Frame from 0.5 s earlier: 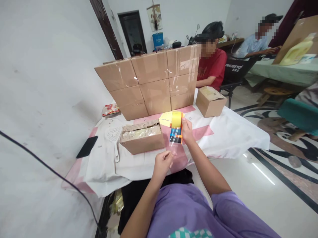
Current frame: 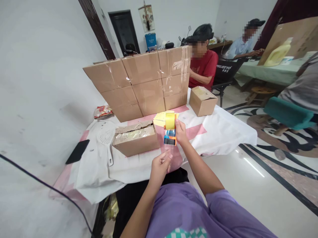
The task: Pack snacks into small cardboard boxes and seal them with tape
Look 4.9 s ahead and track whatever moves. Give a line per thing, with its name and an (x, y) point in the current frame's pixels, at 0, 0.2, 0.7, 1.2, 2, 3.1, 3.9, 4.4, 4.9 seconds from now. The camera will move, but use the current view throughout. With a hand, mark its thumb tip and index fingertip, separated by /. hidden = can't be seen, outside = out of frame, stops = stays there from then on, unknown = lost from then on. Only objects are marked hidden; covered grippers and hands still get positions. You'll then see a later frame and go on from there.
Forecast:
orange and blue tape dispenser with yellow roll: (170, 128) (171, 128) (177, 125) (182, 122) (174, 121) stops
small cardboard box with torn corrugated top: (136, 138) (136, 138) (136, 138) (136, 138) (136, 138) (137, 137) (135, 140) (177, 120) (214, 115)
strip of clear tape: (168, 149) (168, 149) (172, 161) (130, 167) (147, 144) (130, 134) hidden hidden hidden
left hand: (173, 154)/(173, 154) (172, 154)/(172, 154) (165, 158)/(164, 166) (127, 161)/(130, 163) (137, 159)/(139, 155) (135, 142)/(133, 135) (123, 143)/(110, 139) (167, 120)/(160, 104) (172, 115)/(169, 108)

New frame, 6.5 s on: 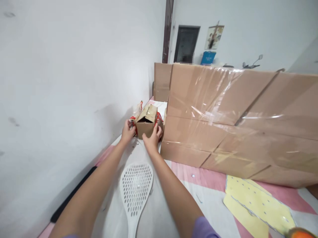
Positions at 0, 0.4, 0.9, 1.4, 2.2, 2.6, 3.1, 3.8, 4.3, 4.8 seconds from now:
small cardboard box with taped flaps: (147, 122) (124, 144) outside hidden hidden outside outside outside outside outside
clear and red rice cracker bag: (136, 116) (100, 131) (212, 216) outside (252, 233) (262, 219) hidden outside outside outside
left hand: (136, 126)/(133, 123) (103, 156)/(96, 150) outside/(174, 217) outside unknown
right hand: (144, 134)/(157, 123) (115, 166)/(125, 147) unknown

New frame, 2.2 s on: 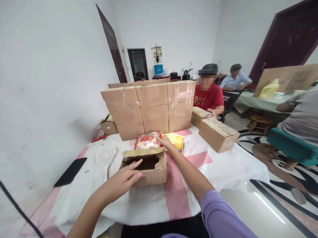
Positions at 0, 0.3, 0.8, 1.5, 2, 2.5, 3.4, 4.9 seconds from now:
orange and blue tape dispenser with yellow roll: (179, 144) (179, 144) (179, 144) (179, 144) (179, 144) (179, 144) (179, 144) (177, 158)
small cardboard box with taped flaps: (144, 167) (142, 159) (143, 162) (137, 166) (136, 165) (137, 164) (138, 165) (141, 157)
clear and red rice cracker bag: (149, 141) (147, 133) (148, 131) (134, 146) (135, 148) (146, 149) (142, 151) hidden
left hand: (141, 175)/(145, 177) (142, 171)/(143, 156) (135, 160)/(135, 156) (130, 149)/(125, 142) unknown
right hand: (157, 138)/(159, 138) (152, 135)/(154, 135) (166, 132)/(167, 124) (145, 146)/(143, 142) (146, 149)/(145, 136) (151, 150)/(147, 134) (150, 155)/(151, 136) (181, 153)/(176, 152)

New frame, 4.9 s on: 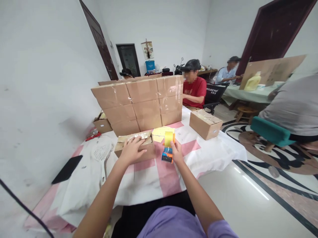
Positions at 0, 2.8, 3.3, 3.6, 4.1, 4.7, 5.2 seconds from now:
orange and blue tape dispenser with yellow roll: (168, 146) (170, 164) (178, 147) (177, 147) (176, 143) stops
strip of clear tape: hidden (167, 186) (154, 178) (147, 173) (145, 168) (136, 136) hidden
right hand: (171, 141)/(167, 141) (183, 150)/(176, 154) (183, 137)/(178, 140) (179, 137)/(179, 136) (145, 166)/(145, 168) (138, 133)/(140, 134) (146, 131)/(146, 129)

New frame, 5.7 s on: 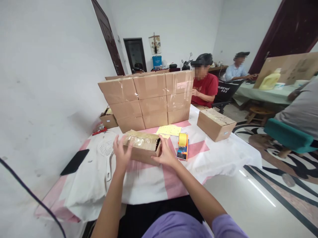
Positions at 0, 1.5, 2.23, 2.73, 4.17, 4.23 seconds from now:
small cardboard box with taped flaps: (142, 147) (228, 133) (214, 123) stops
small cardboard box with yellowish taped flaps: (109, 118) (109, 118) (109, 118) (108, 115) (147, 148) (147, 147)
red snack packet: (99, 130) (99, 130) (99, 130) (101, 125) (137, 129) (122, 125)
left hand: (133, 144)/(130, 137) (204, 138)/(207, 137) unknown
right hand: (152, 158)/(159, 135) (229, 141)/(253, 133) (131, 130)/(131, 124) (108, 121)/(115, 116) (140, 180)/(136, 166) (146, 179)/(141, 168)

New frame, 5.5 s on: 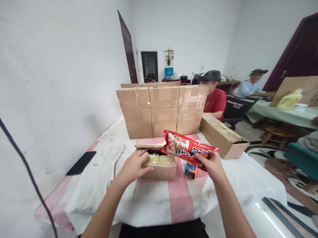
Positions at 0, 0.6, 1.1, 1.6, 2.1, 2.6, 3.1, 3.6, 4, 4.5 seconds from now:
small cardboard box with yellowish taped flaps: (156, 163) (155, 166) (152, 168) (151, 167) (152, 160) (155, 162) (155, 161) (155, 157) (154, 157) (155, 160)
red snack packet: (188, 149) (173, 153) (148, 152) (146, 150) (145, 155) (156, 156) (156, 156) (156, 156) (156, 156) hidden
left hand: (152, 168)/(148, 161) (147, 182)/(152, 163) (134, 168)/(143, 165) (135, 168)/(143, 166) (136, 168)/(147, 163) (141, 156)/(146, 148) (145, 153)/(147, 143) (141, 154)/(140, 149) (139, 164)/(135, 159) (147, 159)/(149, 152)
right hand: (194, 152)/(195, 150) (182, 154)/(182, 149) (156, 154)/(157, 148) (156, 143)/(152, 140) (153, 160)/(152, 146) (166, 149)/(165, 147) (170, 147)/(167, 146) (172, 142)/(173, 149) (171, 142)/(171, 147) (172, 147)/(168, 150)

